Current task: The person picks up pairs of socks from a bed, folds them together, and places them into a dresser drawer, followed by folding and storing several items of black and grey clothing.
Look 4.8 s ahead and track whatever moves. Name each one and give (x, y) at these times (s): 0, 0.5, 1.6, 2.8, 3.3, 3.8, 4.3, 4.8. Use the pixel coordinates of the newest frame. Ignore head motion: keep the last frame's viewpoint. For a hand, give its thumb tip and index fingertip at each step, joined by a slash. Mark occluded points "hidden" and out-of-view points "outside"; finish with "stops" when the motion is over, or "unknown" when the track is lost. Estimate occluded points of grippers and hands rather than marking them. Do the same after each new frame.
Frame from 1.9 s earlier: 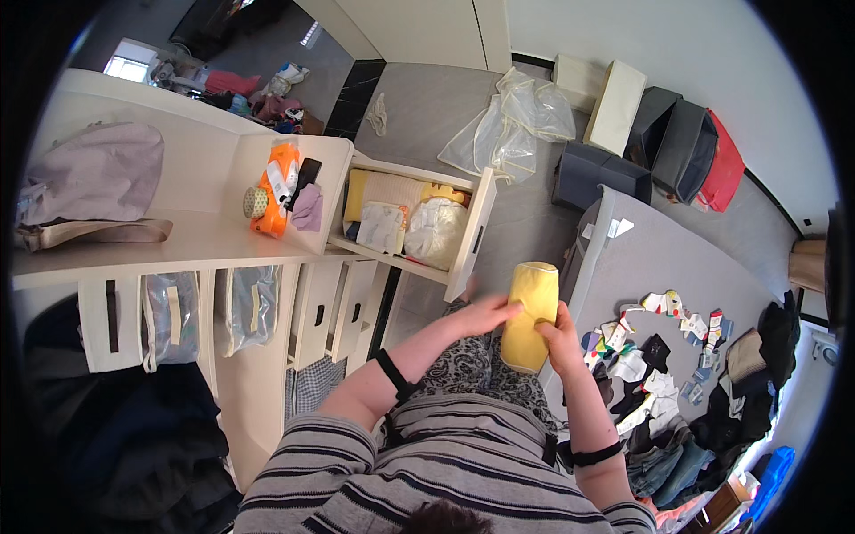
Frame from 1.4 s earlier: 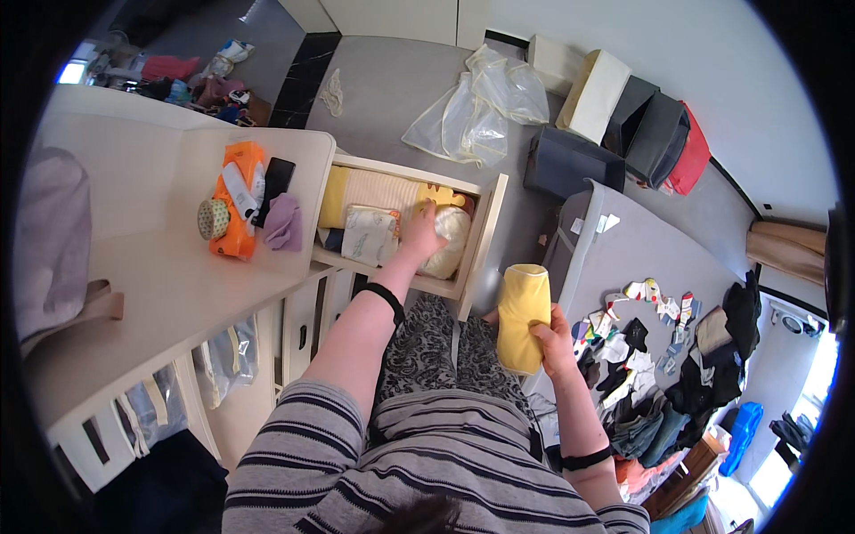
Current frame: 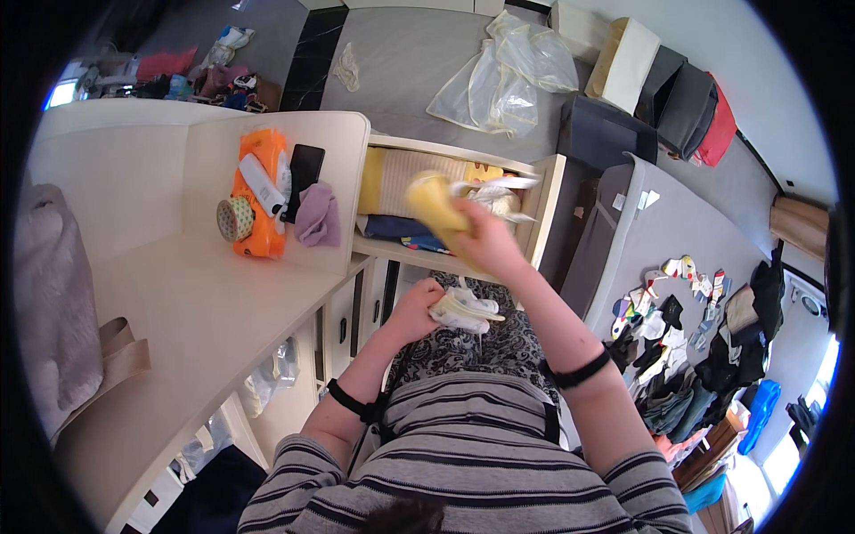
yellow zip pouch: (444, 214) (386, 225) stops
flat white mesh bag: (464, 310) (423, 227) (431, 219) stops
left hand: (458, 316)/(457, 298) (429, 227)/(419, 215) (486, 208)/(494, 196) (542, 291)/(543, 280) (540, 276)/(554, 251) (544, 289)/(577, 272) (516, 245)/(563, 230) (514, 225)/(563, 211)
right hand: (475, 228)/(473, 201) (532, 260)/(529, 241) (536, 302)/(541, 289) (573, 344)/(578, 338) (592, 333)/(598, 327) (620, 367)/(620, 372) (672, 365)/(669, 365) (638, 334)/(642, 342)

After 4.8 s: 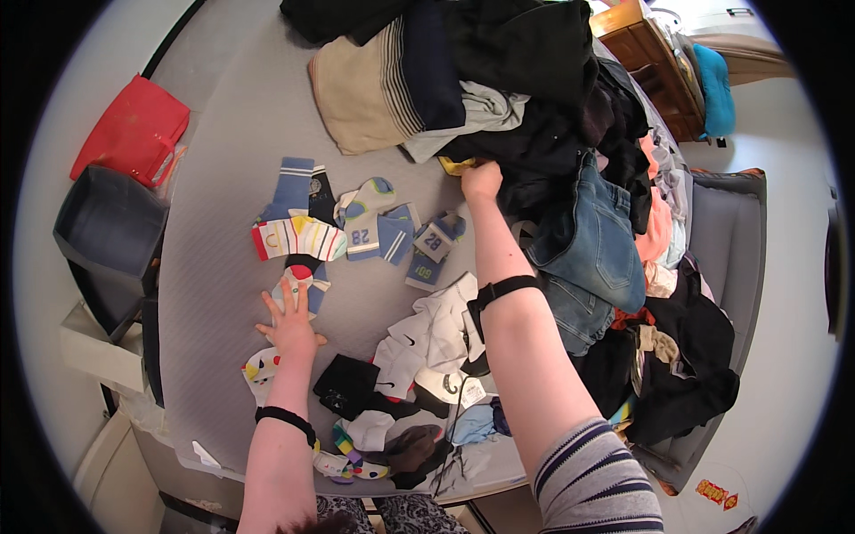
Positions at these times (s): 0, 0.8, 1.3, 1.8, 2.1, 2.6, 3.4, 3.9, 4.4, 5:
yellow zip pouch: (457, 166) (395, 324) (322, 411) (309, 466) (289, 479) (283, 480) (270, 507) outside stops
left hand: (327, 341)/(309, 283) (363, 291)/(374, 281) (321, 346)/(330, 321) (296, 347)/(296, 325) (274, 387)/(277, 364) (281, 430)/(280, 418) (293, 411)/(277, 419) (288, 381)/(267, 371) (330, 371)/(317, 357) (350, 381)/(339, 369)
right hand: (469, 164)/(481, 154) (424, 360)/(423, 345) (377, 358)/(361, 333) (352, 338)/(337, 323) (337, 334)/(322, 322) (370, 311)/(356, 303) (379, 328)/(368, 312) (407, 300)/(403, 290) (402, 316)/(400, 308) (428, 349)/(427, 341)

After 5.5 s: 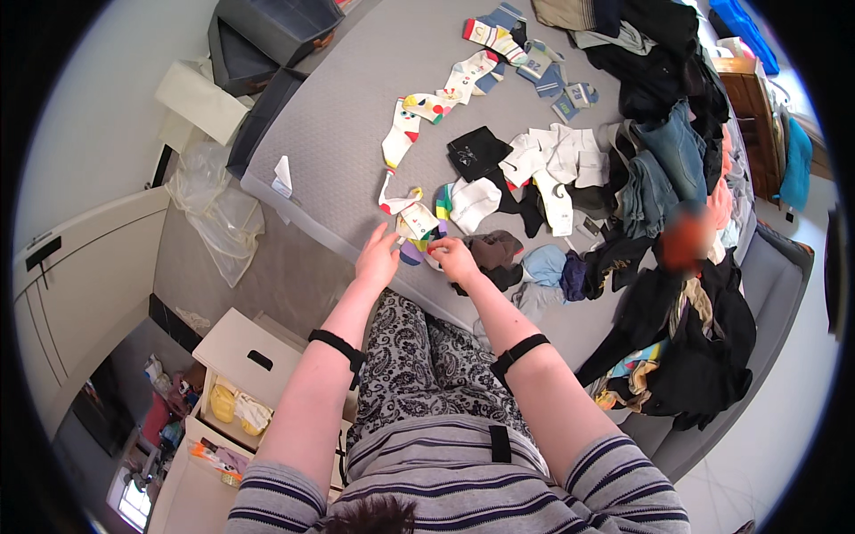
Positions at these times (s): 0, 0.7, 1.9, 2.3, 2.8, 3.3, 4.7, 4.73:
white sock with cartoon eyes: (395, 199) (392, 203) (397, 242) (379, 266) hidden hidden hidden hidden
white sock with yellow print: (418, 220) (444, 238) (415, 249) (399, 272) (402, 277) (403, 271) hidden hidden
rainbow striped sock: (412, 251) (412, 251) (412, 251) (412, 251) (434, 246) (441, 247) (382, 284) (383, 284)
white polka dot sock: (436, 254) (436, 254) (436, 254) (436, 254) (436, 254) (436, 254) (420, 236) (420, 234)
left hand: (405, 251)/(405, 233) (396, 203)/(382, 201) (416, 247)/(427, 244) (392, 266)/(407, 264) (413, 288)/(410, 267) (419, 281)/(415, 266) (397, 283)/(395, 275) (397, 283)/(396, 275)
right hand: (443, 253)/(441, 247) (466, 243)/(464, 233) (457, 256)/(446, 247) (419, 309)/(404, 302) (453, 247)/(448, 245) (466, 238)/(463, 230) (450, 251)/(446, 245) (448, 250)/(444, 244)

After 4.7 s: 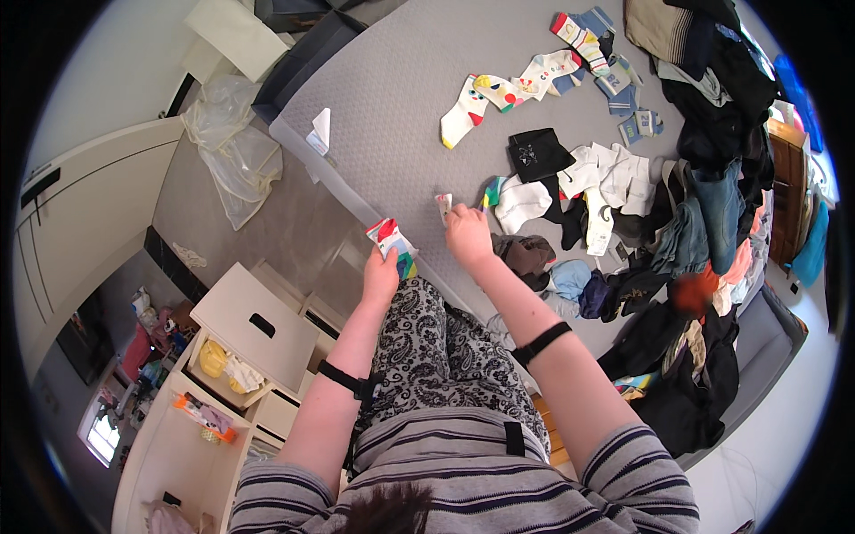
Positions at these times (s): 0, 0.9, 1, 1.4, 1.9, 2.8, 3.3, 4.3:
white polka dot sock: (445, 207) (407, 252) (405, 254) (405, 251) hidden hidden hidden hidden
rainbow striped sock: (492, 192) (468, 198) (467, 198) (463, 200) (427, 246) (414, 251) (422, 223) (437, 216)
white sock with cartoon eyes: (464, 112) (464, 112) (464, 112) (464, 112) (464, 112) (470, 120) (463, 184) (483, 158)
left hand: (405, 247)/(404, 239) (411, 234)/(417, 232) (409, 236)/(415, 234) (403, 233)/(410, 233) (410, 218)/(433, 220) (412, 236)/(416, 227) (409, 196)/(418, 193) (430, 177)/(441, 155)
right hand: (461, 224)/(459, 218) (489, 201)/(485, 197) (490, 193)/(485, 191) (484, 191)/(482, 199) (439, 259)/(450, 246) (476, 137)/(470, 137) (480, 173)/(489, 170) (536, 128)/(535, 118)

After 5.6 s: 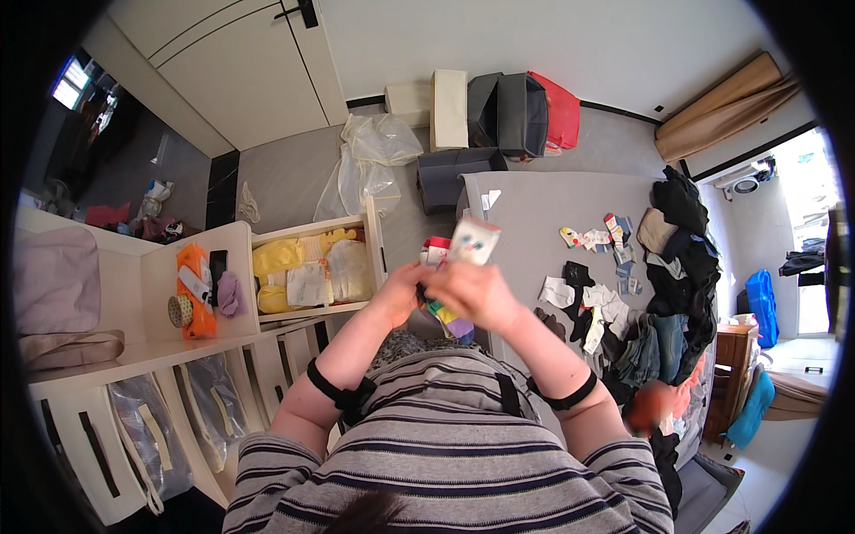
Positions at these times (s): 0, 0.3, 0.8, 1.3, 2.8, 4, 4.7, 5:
rainbow striped sock: (446, 310) (431, 248) (438, 264) (470, 293) hidden hidden hidden hidden
white sock with cartoon eyes: (470, 244) (458, 251) (453, 271) (426, 270) (312, 251) stops
white polka dot sock: (570, 236) (570, 236) (570, 236) (570, 236) (570, 236) (538, 259) (545, 231) (533, 240)
left hand: (440, 266)/(449, 262) (447, 255)/(456, 252) (448, 245)/(456, 240) (440, 255)/(438, 243) (392, 260)/(391, 243) (442, 314)/(445, 305) (456, 312)/(461, 294) (456, 307)/(456, 304)
right hand: (448, 288)/(449, 279) (444, 312)/(445, 303) (487, 241)/(486, 237) (469, 241)/(470, 231) (501, 317)/(506, 309) (515, 301)/(510, 304) (476, 303)/(472, 297) (511, 330)/(514, 323)

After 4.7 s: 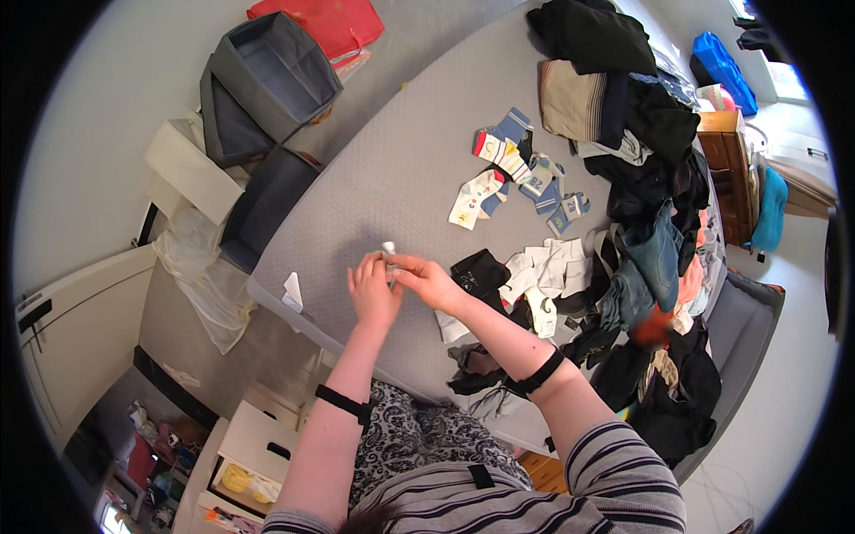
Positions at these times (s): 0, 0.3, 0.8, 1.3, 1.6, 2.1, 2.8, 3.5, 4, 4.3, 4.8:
white polka dot sock: (389, 260) (386, 275) (369, 266) (379, 249) (372, 251) hidden hidden hidden hidden hidden hidden
white sock with yellow print: (474, 196) (474, 196) (459, 217) (394, 251) (397, 255) (391, 273) (393, 262) hidden hidden hidden hidden
thin-striped white sock with red cuff: (501, 154) (501, 154) (501, 154) (501, 154) (501, 154) (508, 157) (443, 283) (466, 434) (368, 440) (349, 495) (289, 385)
left hand: (403, 277)/(394, 258) (398, 278)/(396, 272) (389, 265)/(386, 255) (406, 272)/(407, 260) (393, 274)/(396, 259) (383, 281)/(388, 272) (389, 265)/(395, 256) (414, 269)/(414, 245) (319, 270)/(349, 249) (381, 245)/(386, 234) (303, 321)/(294, 315)
right hand: (410, 269)/(403, 258) (467, 240)/(466, 229) (473, 229)/(473, 226) (414, 259)/(404, 254) (459, 186)/(465, 170) (492, 175)/(503, 154) (456, 266)/(461, 267) (425, 253)/(420, 235) (369, 294)/(368, 248) (397, 267)/(386, 225) (424, 283)/(402, 261)

